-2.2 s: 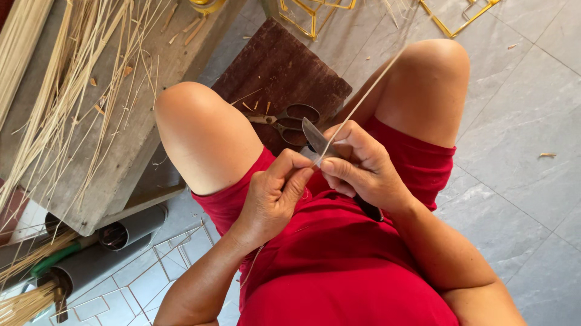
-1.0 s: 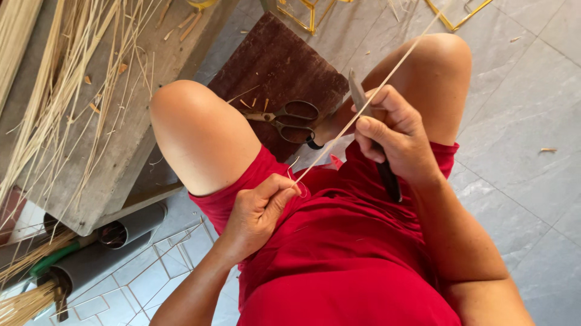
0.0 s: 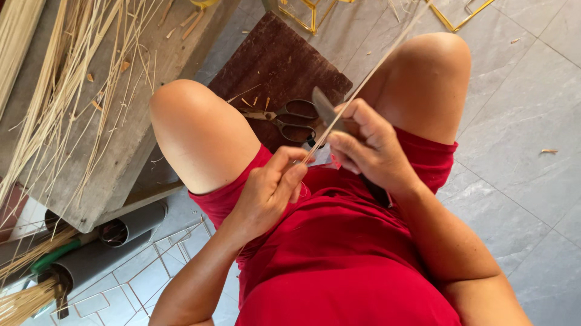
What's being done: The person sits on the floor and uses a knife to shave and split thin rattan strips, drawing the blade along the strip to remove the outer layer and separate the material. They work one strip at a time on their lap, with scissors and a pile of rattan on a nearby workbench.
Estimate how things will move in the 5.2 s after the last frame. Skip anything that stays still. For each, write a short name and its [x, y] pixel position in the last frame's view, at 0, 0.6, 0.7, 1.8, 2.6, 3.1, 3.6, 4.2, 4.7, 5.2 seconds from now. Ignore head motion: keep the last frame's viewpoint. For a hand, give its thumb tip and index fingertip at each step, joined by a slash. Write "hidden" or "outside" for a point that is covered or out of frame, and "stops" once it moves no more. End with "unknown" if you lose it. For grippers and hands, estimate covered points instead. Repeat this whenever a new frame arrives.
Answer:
black-handled knife: [352, 149] [397, 118] [376, 130] [515, 81] [379, 116] [516, 2] outside outside outside outside
long thin rattan strip: [359, 91] [391, 81] [373, 87] [334, 99] [366, 78] [310, 107] [186, 85] outside outside outside
left hand: [299, 165]/[307, 165] [283, 179]/[291, 182] [294, 172]/[303, 168] [243, 188]/[255, 192] [304, 146]/[318, 147] [214, 196]/[227, 193] [135, 182]/[142, 174] outside outside outside
right hand: [334, 134]/[334, 123] [382, 90]/[380, 85] [362, 104]/[360, 102] [519, 35]/[515, 37] [370, 79]/[362, 84] outside outside outside outside outside

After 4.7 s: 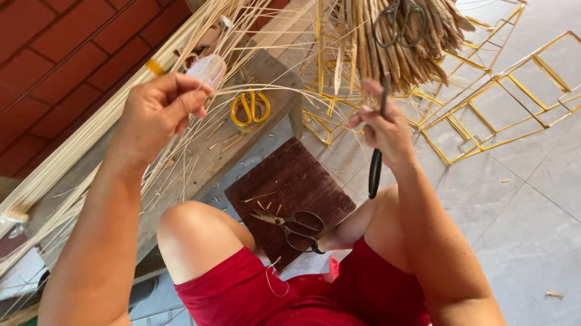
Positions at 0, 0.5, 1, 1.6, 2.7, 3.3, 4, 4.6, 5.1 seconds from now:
black-handled knife: [380, 136] [380, 141] [396, 138] [408, 137] outside [341, 293] [394, 287] [351, 324] [424, 269]
long thin rattan strip: [286, 89] [282, 101] [287, 98] [290, 102] [418, 195] [417, 194] [387, 243] [347, 232] [367, 257]
long thin rattan strip: hidden hidden [54, 144] [108, 293] stops
left hand: [201, 93]/[208, 92] [172, 70]/[176, 68] [117, 30]/[120, 20] [216, 173]/[232, 167] [225, 259]/[231, 258] [299, 259]/[306, 257] [260, 307]/[267, 303] [291, 293]/[302, 284] [256, 308]/[264, 306]
right hand: [363, 103]/[362, 79] [350, 122]/[344, 127] [369, 106]/[368, 109] [384, 99]/[384, 102] outside [338, 286]/[322, 257] [388, 257]/[387, 235] [333, 288]/[325, 267] [425, 241]/[425, 231]

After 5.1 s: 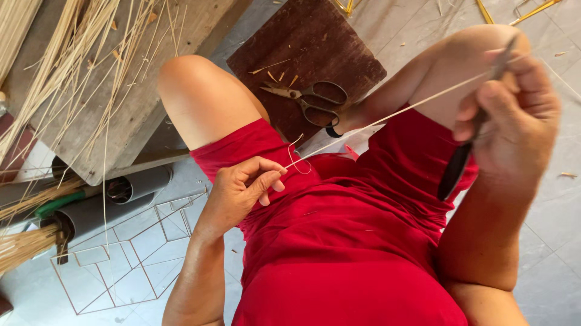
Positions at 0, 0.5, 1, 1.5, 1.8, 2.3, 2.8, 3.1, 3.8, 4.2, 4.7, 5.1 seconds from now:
black-handled knife: [478, 120] [395, 186] [380, 175] [363, 185] [377, 176] [357, 187] [398, 157] [388, 158] [376, 148] [394, 139] [420, 144] [402, 154]
long thin rattan strip: [409, 109] [417, 97] [405, 98] [403, 83] [402, 94] [394, 92] [399, 101] [396, 96] [370, 90] [391, 78] [433, 73] [430, 69]
left hand: [275, 172]/[283, 171] [316, 164]/[323, 161] [284, 159]/[306, 158] [313, 171]/[316, 169] [294, 183]/[296, 181] [290, 182]/[290, 180] [270, 187]/[272, 188] [266, 186]/[268, 185] [181, 84]/[173, 96] [199, 52]/[185, 51] [428, 136]/[435, 119] [443, 33]/[431, 31]
right hand: [489, 83]/[492, 70] [382, 158]/[373, 128] [363, 148]/[356, 131] [342, 164]/[334, 146] [360, 150]/[355, 133] [336, 169]/[326, 152] [386, 128]/[381, 109] [371, 129]/[364, 116] [358, 117]/[350, 109] [376, 106]/[368, 99] [405, 111]/[392, 97] [389, 123]/[378, 108]

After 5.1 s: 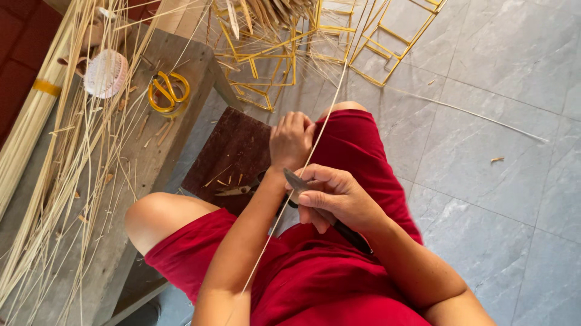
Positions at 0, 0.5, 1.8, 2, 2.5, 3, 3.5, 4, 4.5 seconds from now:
black-handled knife: [325, 213] [307, 209] [356, 185] [321, 219] [352, 192] [325, 218] [316, 232] stops
long thin rattan strip: [313, 149] [309, 139] [334, 154] [321, 157] [337, 155] [310, 172] [308, 164] [309, 164] [303, 158]
left hand: [319, 119]/[312, 120] [275, 209]/[282, 206] [223, 275]/[232, 270] [236, 269]/[244, 265] [216, 287]/[223, 279] [248, 256]/[254, 252] [272, 236]/[279, 230] [279, 238]/[282, 227] [269, 236]/[275, 229]
right hand: [304, 195]/[293, 186] [289, 203]/[280, 192] [339, 158]/[333, 146] [300, 207]/[290, 192] [337, 165]/[330, 156] [305, 197]/[297, 191] [293, 216]/[285, 210] [296, 212]/[290, 206] [300, 218]/[292, 181]

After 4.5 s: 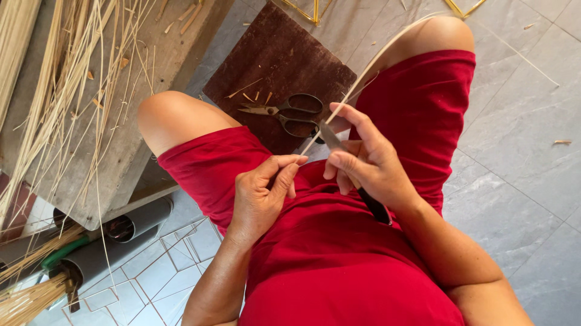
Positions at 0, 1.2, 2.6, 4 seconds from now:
black-handled knife: [354, 174] [387, 151] [355, 199] [398, 173]
long thin rattan strip: [359, 81] [368, 87] [368, 96] [382, 117]
left hand: [294, 165]/[302, 159] [297, 167]/[303, 159] [279, 170]/[288, 162] [291, 167]/[301, 157]
right hand: [335, 155]/[335, 109] [383, 122]/[388, 89] [338, 190]/[327, 148] [388, 144]/[390, 109]

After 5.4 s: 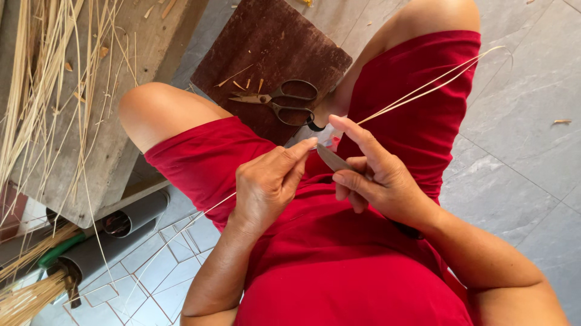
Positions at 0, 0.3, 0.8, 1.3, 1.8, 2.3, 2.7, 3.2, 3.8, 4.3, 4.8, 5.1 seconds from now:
black-handled knife: [365, 190] [372, 184] [394, 171] [406, 158] [451, 134] [403, 172] [378, 186] [374, 187] [373, 185] [360, 187] [355, 191] [355, 192]
long thin rattan strip: [363, 121] [361, 127] [361, 128] [363, 121] [362, 114] [360, 124] [372, 127] [376, 124] [375, 120] [375, 128] [380, 137] [379, 138]
left hand: [305, 157]/[313, 137] [302, 165]/[312, 140] [301, 159]/[306, 143] [290, 164]/[295, 148] [251, 168]/[256, 156] [270, 173]/[276, 149] [331, 134]/[340, 132] [338, 133]/[343, 145] [331, 133]/[342, 133] [341, 142]/[334, 139] [342, 151]/[336, 152] [345, 150]/[339, 151]
right hand: [337, 178]/[336, 120] [348, 166]/[336, 130] [377, 147]/[374, 102] [391, 133]/[389, 96] [448, 92]/[451, 58] [387, 161]/[379, 129] [351, 182]/[338, 150] [349, 187]/[335, 155] [353, 184]/[336, 155] [338, 185]/[321, 157] [333, 195]/[316, 170] [331, 194]/[314, 171]

